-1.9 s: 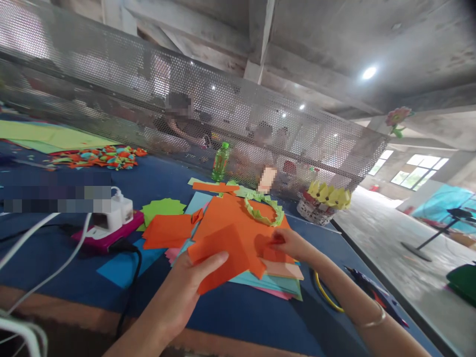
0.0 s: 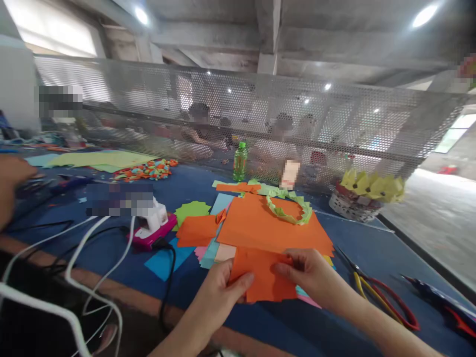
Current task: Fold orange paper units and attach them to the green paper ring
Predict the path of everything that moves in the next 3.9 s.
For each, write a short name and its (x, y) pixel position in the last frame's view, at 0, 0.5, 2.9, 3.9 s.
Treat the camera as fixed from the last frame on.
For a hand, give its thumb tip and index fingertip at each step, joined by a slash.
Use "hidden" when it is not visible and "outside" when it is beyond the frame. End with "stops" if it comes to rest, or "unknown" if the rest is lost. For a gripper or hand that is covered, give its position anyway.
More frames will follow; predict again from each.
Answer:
stack of orange paper squares: (257, 274) (204, 214) (202, 225) (202, 225)
single orange paper square: hidden (290, 272) (301, 277) (298, 270)
left hand: (263, 270)/(264, 266) (197, 216)/(196, 208) (288, 267)/(288, 293) (276, 274)/(283, 280)
right hand: (272, 266)/(283, 279) (291, 264)/(284, 255) (303, 270)/(296, 252) (306, 267)/(298, 245)

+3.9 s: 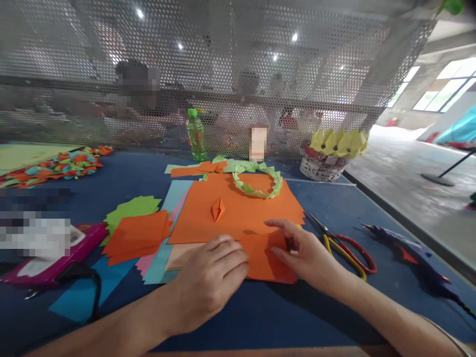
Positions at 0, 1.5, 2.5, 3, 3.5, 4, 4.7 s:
left hand: (239, 271)/(250, 273) (251, 280)/(258, 269) (235, 270)/(247, 269) (242, 261)/(242, 267) (239, 255)/(235, 265) (238, 254)/(236, 263) (242, 287)/(261, 275)
right hand: (275, 248)/(266, 226) (269, 271)/(275, 276) (269, 278)/(267, 269) (269, 264)/(278, 273) (273, 260)/(278, 269) (272, 260)/(277, 267) (272, 265)/(272, 250)

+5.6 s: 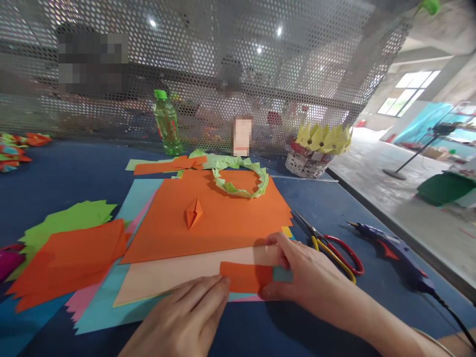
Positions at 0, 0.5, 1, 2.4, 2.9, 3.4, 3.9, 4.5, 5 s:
single orange paper square: (246, 278) (249, 279) (248, 279) (237, 286) (227, 274) (228, 265) (228, 260) (229, 257) (228, 256)
left hand: (210, 312)/(234, 300) (248, 323)/(252, 295) (242, 324)/(238, 295) (207, 271)/(215, 272) (197, 294)/(213, 290) (217, 298)/(224, 291) (216, 299)/(222, 301) (215, 302)/(222, 297) (217, 302)/(228, 290)
right hand: (268, 291)/(268, 255) (269, 294)/(269, 258) (271, 295)/(272, 261) (247, 286)/(235, 267) (247, 271)/(234, 285) (247, 282)/(238, 287) (232, 287)/(243, 287) (238, 274)/(247, 279) (238, 274)/(247, 278)

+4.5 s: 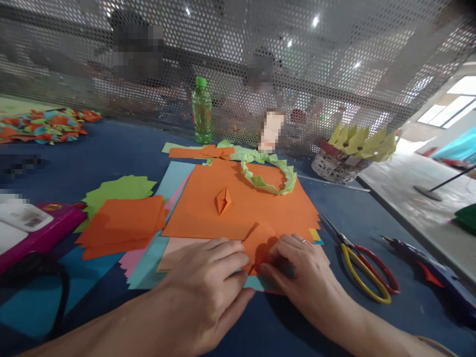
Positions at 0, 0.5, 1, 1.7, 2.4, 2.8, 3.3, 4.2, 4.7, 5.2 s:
single orange paper square: (260, 248) (259, 246) (260, 247) (260, 248) (263, 247) (265, 249) (267, 248) (267, 263) (270, 248) (267, 256)
left hand: (251, 287)/(255, 283) (254, 287)/(262, 278) (256, 290)/(261, 279) (256, 291)/(251, 288) (271, 304)/(268, 275) (265, 297)/(265, 280) (265, 296)/(270, 280) (261, 292)/(269, 284) (257, 289)/(274, 275) (262, 291)/(268, 283)
right hand: (264, 266)/(275, 272) (264, 266)/(275, 271) (263, 267)/(274, 270) (278, 265)/(277, 257) (282, 267)/(277, 259) (290, 262)/(282, 253) (300, 243)/(284, 236) (294, 266)/(282, 275) (291, 265)/(289, 276) (284, 282)/(284, 277)

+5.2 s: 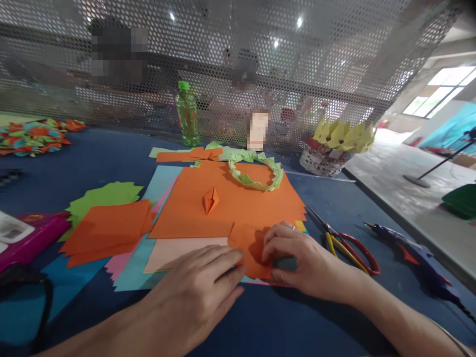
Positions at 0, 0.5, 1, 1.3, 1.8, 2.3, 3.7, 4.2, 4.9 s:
left hand: (244, 281)/(252, 274) (247, 282)/(256, 272) (252, 286)/(260, 268) (255, 293)/(258, 271) (257, 295)/(256, 274) (258, 300)/(256, 278) (254, 292)/(258, 278) (245, 284)/(259, 267) (255, 295)/(256, 280)
right hand: (270, 273)/(269, 268) (265, 261)/(271, 265) (265, 258)/(272, 262) (267, 259)/(273, 263) (269, 258)/(272, 258) (269, 258)/(271, 251) (274, 245)/(262, 237) (277, 260)/(254, 245) (266, 275)/(270, 274)

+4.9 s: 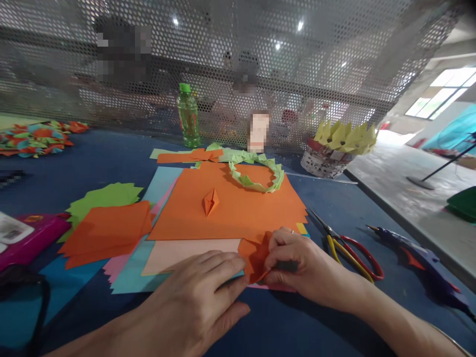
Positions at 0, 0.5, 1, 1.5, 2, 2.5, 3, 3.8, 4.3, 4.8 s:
single orange paper square: (255, 258) (254, 256) (254, 256) (255, 254) (256, 255) (259, 255) (262, 255) (262, 260) (257, 276) (251, 270)
left hand: (253, 299)/(255, 284) (250, 305)/(257, 283) (252, 302)/(255, 283) (256, 301)/(260, 275) (259, 312)/(261, 283) (261, 307)/(259, 286) (261, 307)/(258, 290) (243, 288)/(253, 275) (246, 301)/(251, 291) (254, 318)/(253, 309)
right hand: (265, 278)/(270, 278) (263, 266)/(272, 270) (266, 266)/(273, 271) (267, 266)/(273, 271) (272, 265)/(275, 261) (272, 266)/(275, 254) (277, 260)/(279, 241) (283, 252)/(274, 257) (277, 282)/(270, 281) (271, 293)/(271, 291)

